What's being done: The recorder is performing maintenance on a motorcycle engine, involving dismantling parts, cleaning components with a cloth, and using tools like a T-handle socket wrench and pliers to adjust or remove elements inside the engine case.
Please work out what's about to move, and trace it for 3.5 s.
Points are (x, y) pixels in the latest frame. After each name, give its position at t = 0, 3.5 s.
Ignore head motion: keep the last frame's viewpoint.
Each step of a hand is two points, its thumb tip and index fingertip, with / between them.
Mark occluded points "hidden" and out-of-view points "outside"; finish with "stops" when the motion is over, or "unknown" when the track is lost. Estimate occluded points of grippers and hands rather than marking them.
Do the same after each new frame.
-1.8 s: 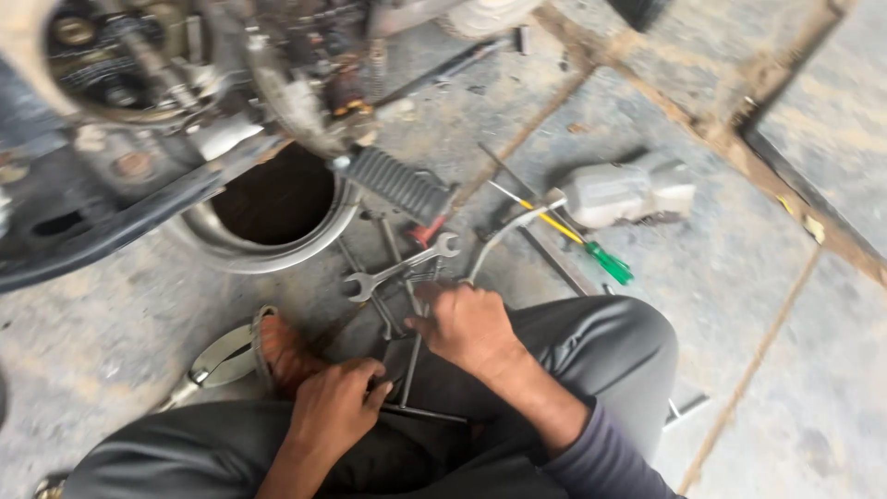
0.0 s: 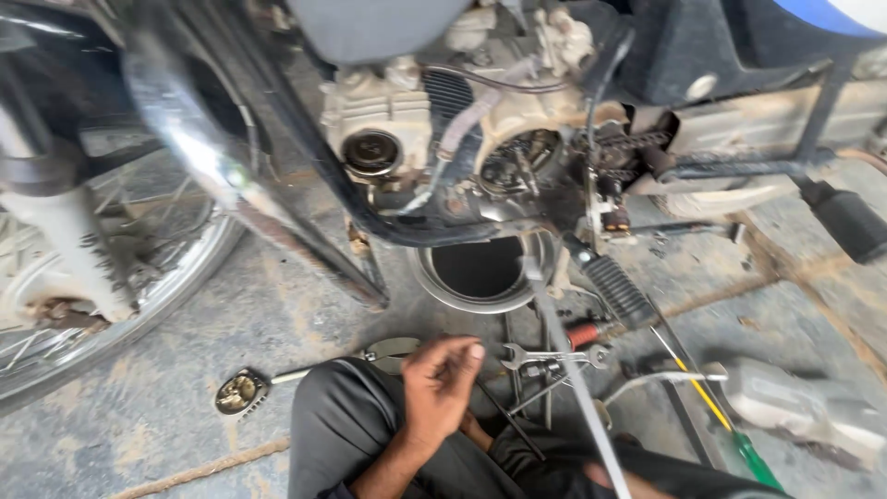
left hand: (482, 350)/(484, 344) (394, 264)/(427, 243)

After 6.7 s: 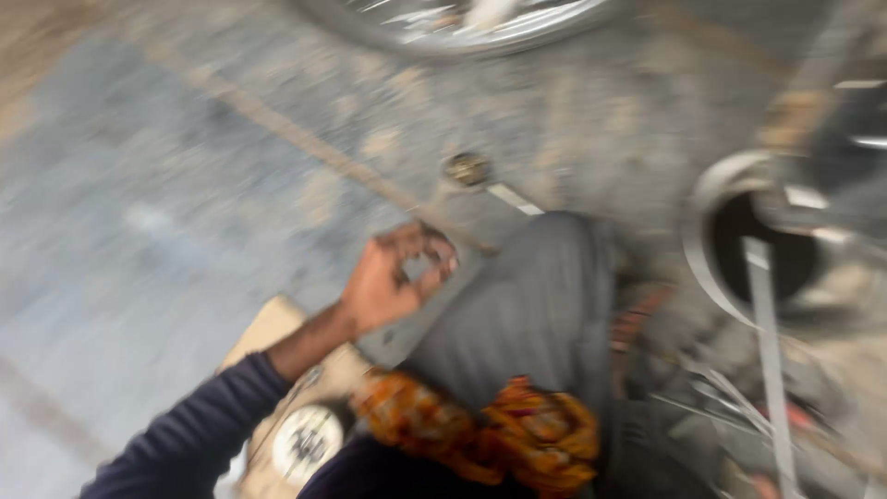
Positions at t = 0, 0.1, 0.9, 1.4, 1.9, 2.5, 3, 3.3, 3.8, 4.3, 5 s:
T-handle socket wrench: hidden (793, 364) (856, 284) outside outside outside outside outside outside outside outside
left hand: (447, 263)/(450, 256) (559, 276)/(561, 264) outside outside outside outside outside outside outside outside outside

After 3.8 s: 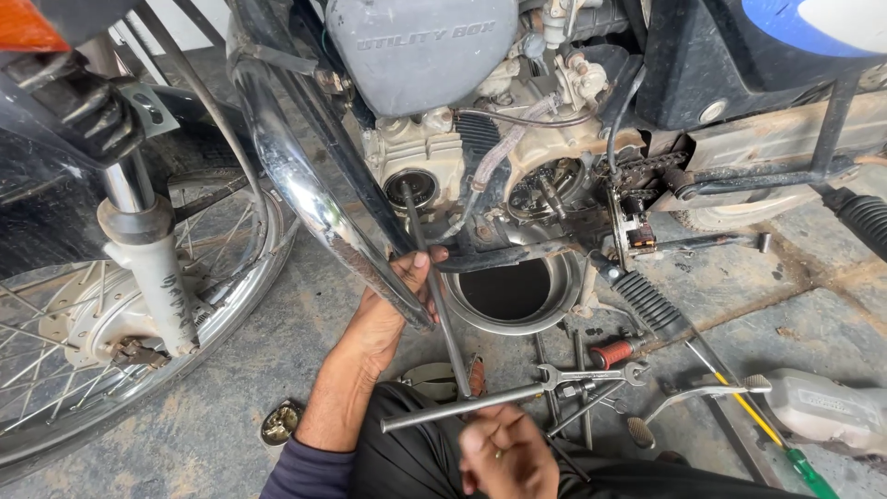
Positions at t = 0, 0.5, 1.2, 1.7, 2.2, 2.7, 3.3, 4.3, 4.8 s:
T-handle socket wrench: (438, 305) (430, 307) (428, 301) (460, 287) (455, 295) (468, 298) (557, 366) hidden hidden
left hand: (422, 255)/(447, 258) (413, 247)/(439, 249) (410, 240)/(434, 241) (404, 211)/(392, 197) (403, 195)/(399, 196) (388, 188)/(382, 190) (379, 180)/(376, 172) outside outside
right hand: (457, 448)/(466, 417) (458, 439)/(471, 416) (436, 433)/(470, 415) (504, 390)/(475, 321) (494, 389)/(477, 329) (519, 386)/(505, 346) (604, 426)/(596, 408) unknown

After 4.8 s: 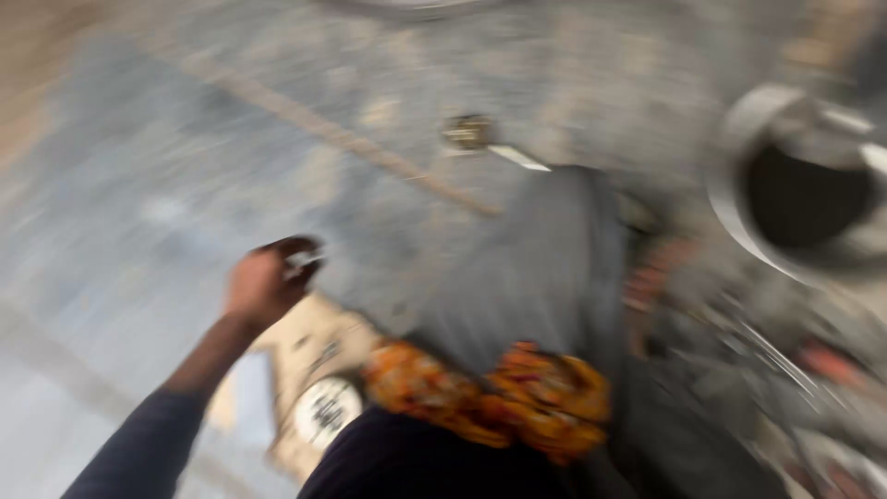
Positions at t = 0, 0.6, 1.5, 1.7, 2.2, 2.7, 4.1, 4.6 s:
left hand: (316, 266)/(316, 247) (685, 332)/(696, 331) outside outside outside outside outside outside
right hand: (802, 462)/(798, 444) outside outside outside outside outside outside outside

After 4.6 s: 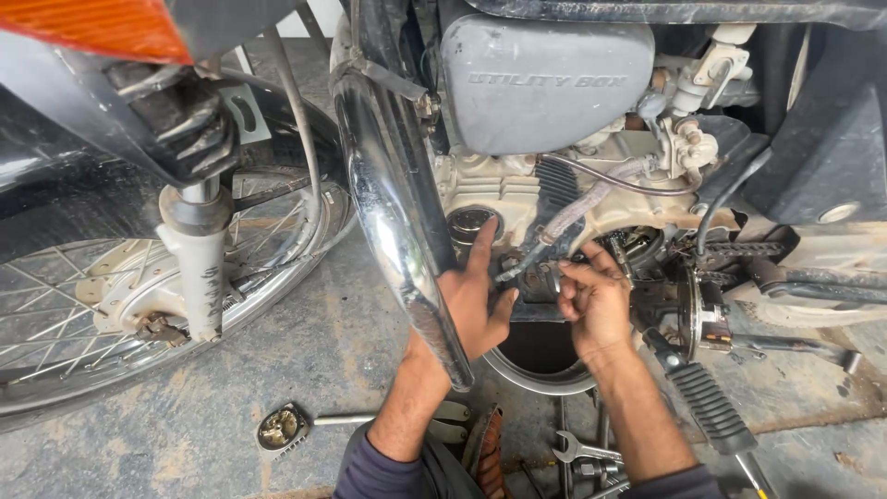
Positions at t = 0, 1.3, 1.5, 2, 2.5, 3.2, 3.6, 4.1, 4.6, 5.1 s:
left hand: (508, 294)/(477, 216) (530, 287)/(468, 221) (526, 297)/(456, 242) (466, 278)/(473, 269) (477, 236)/(474, 249) (480, 239)/(468, 243) (471, 237)/(461, 245) (425, 275)/(390, 264) (482, 236)/(405, 187) (475, 239)/(419, 192)
right hand: (564, 269)/(579, 241) (550, 275)/(568, 242) (546, 275)/(571, 242) (553, 271)/(558, 245) (553, 270)/(564, 239) (525, 288)/(539, 264) (506, 284)/(510, 253) (481, 276)/(492, 230) (489, 288)/(501, 233) (489, 283)/(495, 230)

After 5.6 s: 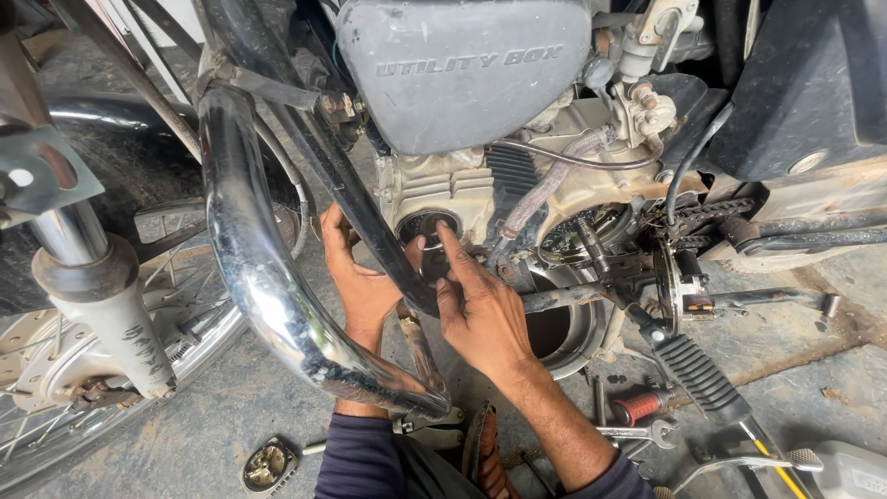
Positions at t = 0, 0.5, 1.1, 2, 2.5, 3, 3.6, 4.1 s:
green-handled pliers: hidden hidden outside (713, 381) (454, 292) (456, 285) (470, 280) (468, 284)
left hand: (423, 239)/(353, 195) (407, 228)/(366, 217) (397, 225)/(371, 223) (405, 230)/(353, 209) (406, 229)/(352, 210) (404, 228)/(352, 207) (412, 237)/(360, 204) (407, 223)/(365, 213)
right hand: (445, 287)/(448, 222) (439, 290)/(441, 225) (598, 481)/(603, 430) (704, 432)/(666, 403) (472, 286)/(459, 315) (478, 284)/(468, 313) (495, 272)/(490, 308) (492, 275)/(490, 311)

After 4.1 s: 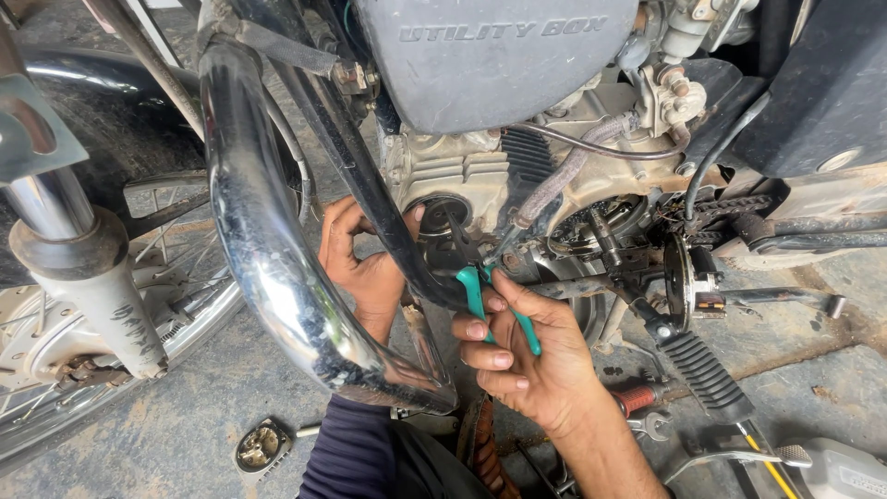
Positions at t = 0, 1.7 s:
dark round cam sprocket: (439, 216) outside
left hand: (419, 212)/(377, 199) outside

